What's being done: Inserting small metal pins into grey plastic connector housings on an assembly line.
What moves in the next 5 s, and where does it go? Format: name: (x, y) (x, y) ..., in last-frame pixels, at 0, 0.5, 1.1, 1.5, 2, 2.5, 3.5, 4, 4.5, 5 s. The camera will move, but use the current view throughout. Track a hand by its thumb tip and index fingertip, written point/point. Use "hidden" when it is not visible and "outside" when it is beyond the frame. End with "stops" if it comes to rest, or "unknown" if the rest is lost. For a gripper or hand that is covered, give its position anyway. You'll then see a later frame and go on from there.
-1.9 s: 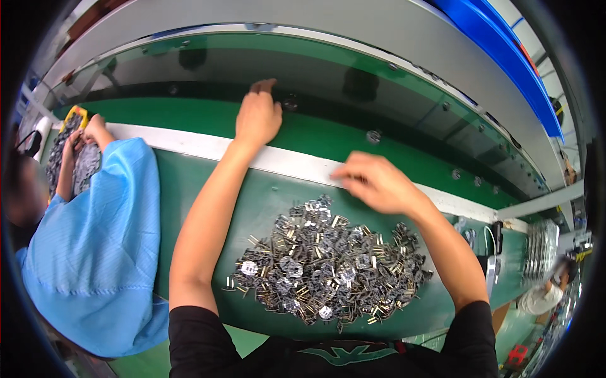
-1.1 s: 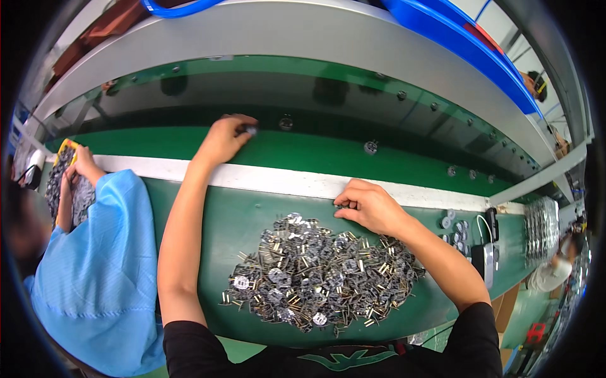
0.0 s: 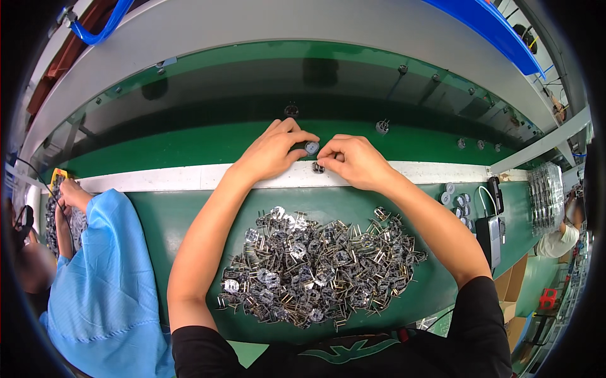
grey plastic housing: (312, 147) (312, 149) (289, 134) (269, 119) stops
grey plastic housing: hidden hidden hidden hidden hidden (451, 197) (426, 225) (442, 227) (445, 225) (440, 228)
metal pin insert: (318, 167) (315, 145) (289, 133) (269, 118) stops
left hand: (303, 154)/(311, 133) (311, 157)/(308, 140) (292, 144)/(287, 129) (295, 156)/(300, 133) (457, 198)/(455, 184) (448, 208)/(448, 199) (399, 224)/(400, 203) (407, 243)/(411, 213) (415, 243)/(411, 212) (410, 240)/(405, 213)
right hand: (324, 160)/(325, 159) (322, 139)/(325, 137) (349, 151)/(343, 135) (384, 221)/(380, 216) (370, 222)/(364, 215) (370, 227)/(367, 214) (425, 242)/(431, 232) (432, 248)/(441, 233) (428, 232)/(440, 225) (429, 228)/(439, 227)

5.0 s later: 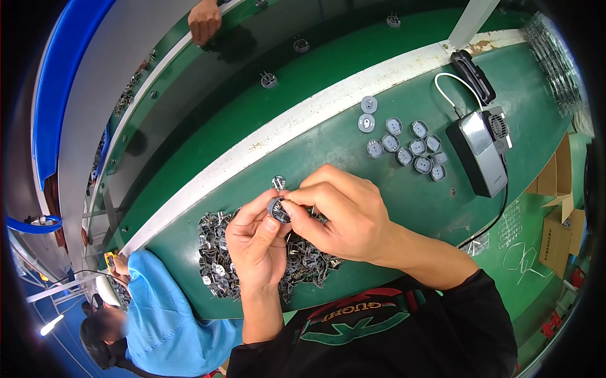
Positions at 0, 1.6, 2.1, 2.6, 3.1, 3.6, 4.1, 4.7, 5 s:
grey plastic housing: (278, 210) (249, 106) stops
grey plastic housing: (368, 105) (368, 105) (367, 111) (327, 184) (329, 199) (312, 190) (314, 64) (374, 32) (374, 32)
grey plastic housing: (366, 123) (366, 123) (359, 132) (311, 213) (309, 219) (283, 204) (216, 248) (209, 255) (210, 253)
metal pin insert: (281, 210) (249, 103) stops
metal pin insert: hidden hidden (351, 209) (345, 191) (330, 207) (309, 190) (313, 63) (373, 30) (373, 30)
left hand: (268, 224)/(267, 190) (212, 121)/(211, 114) (364, 117)/(356, 107) (296, 175)/(328, 171) (307, 179)/(328, 191) (303, 187)/(308, 173) (243, 247)/(231, 212) (220, 242)/(225, 224) (221, 240)/(224, 217)
right hand: (289, 203)/(299, 199) (316, 200)/(319, 198) (332, 208)/(335, 196) (355, 180)/(352, 172) (356, 206)/(353, 195) (321, 181)/(320, 164) (316, 58)/(321, 52) (298, 192)/(282, 181) (300, 190)/(295, 181)

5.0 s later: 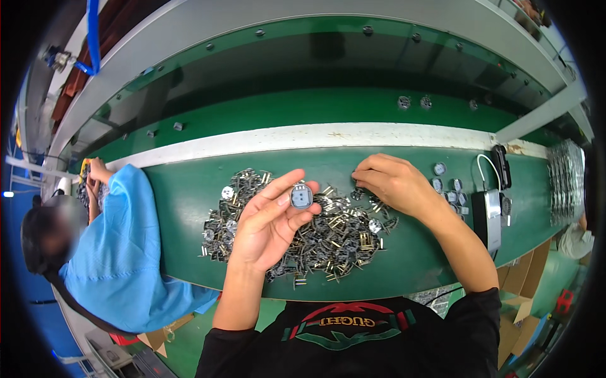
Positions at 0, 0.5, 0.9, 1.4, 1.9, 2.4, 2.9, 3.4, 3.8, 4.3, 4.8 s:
grey plastic housing: (301, 196) (375, 199) (389, 197) (375, 193) (305, 113) (295, 84) stops
grey plastic housing: hidden hidden hidden hidden (213, 117) (223, 112) (233, 107) (232, 109) (235, 105) (218, 108) (218, 108)
grey plastic housing: hidden hidden hidden hidden (173, 118) (173, 118) (173, 118) (173, 118) (173, 118) (195, 112) (215, 107)
metal pin insert: (357, 181) (402, 211) (435, 191) (391, 191) (306, 112) (295, 82) stops
metal pin insert: hidden hidden hidden hidden (376, 196) (375, 198) (284, 139) (242, 108) (244, 104) (217, 106) (217, 106)
left hand: (282, 196)/(298, 175) (333, 202)/(345, 180) (342, 209)/(347, 181) (351, 211)/(348, 181) (301, 108)/(301, 102) (234, 112)/(233, 98) (246, 117)/(246, 99) (254, 117)/(252, 95) (266, 117)/(260, 95) (243, 113)/(236, 100) (241, 111)/(242, 97)
right hand: (360, 188)/(359, 179) (366, 227)/(360, 212) (375, 202)/(382, 191) (366, 195)/(373, 188) (375, 200)/(377, 184) (372, 195)/(378, 190) (297, 139)/(296, 133) (258, 104)/(262, 105) (269, 104)/(274, 103) (271, 152)/(271, 140) (280, 162)/(276, 154)

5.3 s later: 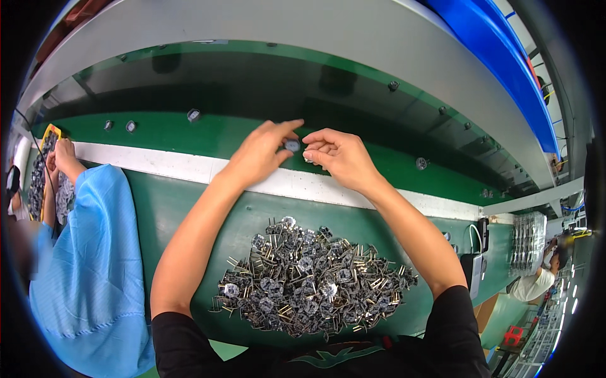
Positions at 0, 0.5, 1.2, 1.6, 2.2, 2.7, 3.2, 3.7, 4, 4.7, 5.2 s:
grey plastic housing: (292, 146) (299, 152) (329, 156) (429, 158) stops
grey plastic housing: (193, 115) (193, 115) (193, 115) (242, 129) (316, 153) (320, 160) (318, 162) (317, 143) (357, 145) stops
grey plastic housing: (131, 126) (131, 126) (131, 126) (131, 126) (131, 126) (131, 126) (131, 126) (131, 126) (189, 128) (295, 142) (315, 152)
metal pin insert: (310, 158) (304, 151) (375, 153) (430, 157) stops
metal pin insert: hidden hidden hidden hidden (343, 223) (324, 166) (317, 160) (317, 141) (357, 143) stops
metal pin insert: hidden hidden hidden hidden hidden hidden hidden hidden hidden (395, 246) (344, 173)
left hand: (288, 153)/(299, 122) (300, 157)/(309, 122) (317, 156)/(323, 124) (259, 113)/(259, 96) (293, 158)/(304, 131) (306, 164)/(312, 134) (309, 165)/(313, 134) (300, 146)/(302, 122) (247, 115)/(237, 99) (283, 147)/(292, 127) (305, 159)/(307, 134)
right hand: (306, 155)/(305, 148) (309, 147)/(312, 144) (326, 150)/(331, 147) (329, 234)/(322, 227) (339, 221)/(321, 212) (320, 158)/(321, 155) (320, 155)/(322, 151) (337, 167)/(336, 156) (381, 247)/(375, 239) (376, 232)/(363, 227) (336, 168)/(328, 161)

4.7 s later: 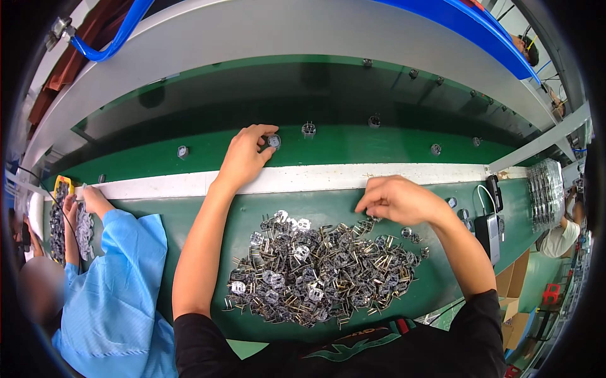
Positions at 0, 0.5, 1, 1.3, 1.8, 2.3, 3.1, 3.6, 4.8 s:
grey plastic housing: (274, 142) (298, 147) (305, 147) (307, 154) (319, 154) (332, 150) (327, 119) stops
grey plastic housing: (183, 151) (183, 151) (183, 151) (183, 151) (183, 151) (183, 151) (279, 139) (302, 147) (313, 151)
metal pin insert: (372, 216) (311, 158) (316, 146) (316, 148) (321, 148) (333, 147) (327, 117) stops
metal pin insert: hidden hidden hidden hidden hidden hidden (370, 216) (341, 171) (313, 150)
left hand: (269, 150)/(273, 129) (291, 156)/(288, 133) (311, 157)/(307, 138) (311, 163)/(307, 146) (313, 161)/(311, 147) (327, 158)/(327, 146) (265, 150)/(269, 134) (305, 161)/(299, 142) (315, 158)/(305, 147)
right hand: (372, 211)/(358, 209) (319, 157)/(311, 152) (324, 145)/(326, 142) (323, 148)/(326, 145) (324, 147)/(326, 145) (336, 148)/(339, 143) (374, 218)/(363, 211) (340, 173)/(338, 167) (324, 148)/(323, 145)

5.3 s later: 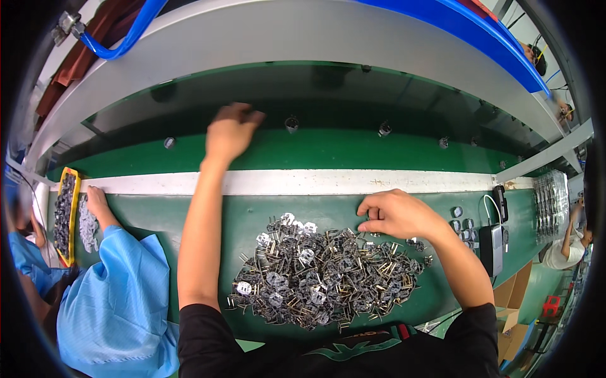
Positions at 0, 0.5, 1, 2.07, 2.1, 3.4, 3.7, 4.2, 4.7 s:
grey plastic housing: (169, 143) (245, 132) (318, 149) (300, 136) (293, 132) (476, 167) stops
grey plastic housing: hidden hidden hidden hidden hidden (439, 239) (437, 258) (432, 249) (366, 139)
metal pin insert: hidden (368, 204) (330, 157) (298, 135) (290, 131) (485, 169) stops
metal pin insert: hidden hidden hidden hidden hidden (449, 278) (453, 264) (441, 249) (367, 138)
left hand: (249, 115)/(238, 106) (246, 135)/(244, 124) (304, 161)/(312, 130) (305, 145)/(302, 123) (294, 140)/(290, 118) (436, 252)/(440, 226) (433, 272)/(441, 245) (428, 261)/(433, 239) (368, 137)/(361, 131)
right hand: (362, 227)/(363, 213) (365, 204)/(360, 197) (330, 154)/(330, 150) (337, 164)/(340, 158) (343, 177)/(346, 169) (454, 278)/(454, 273) (455, 265)/(465, 264) (440, 255)/(449, 254) (422, 261)/(422, 250)

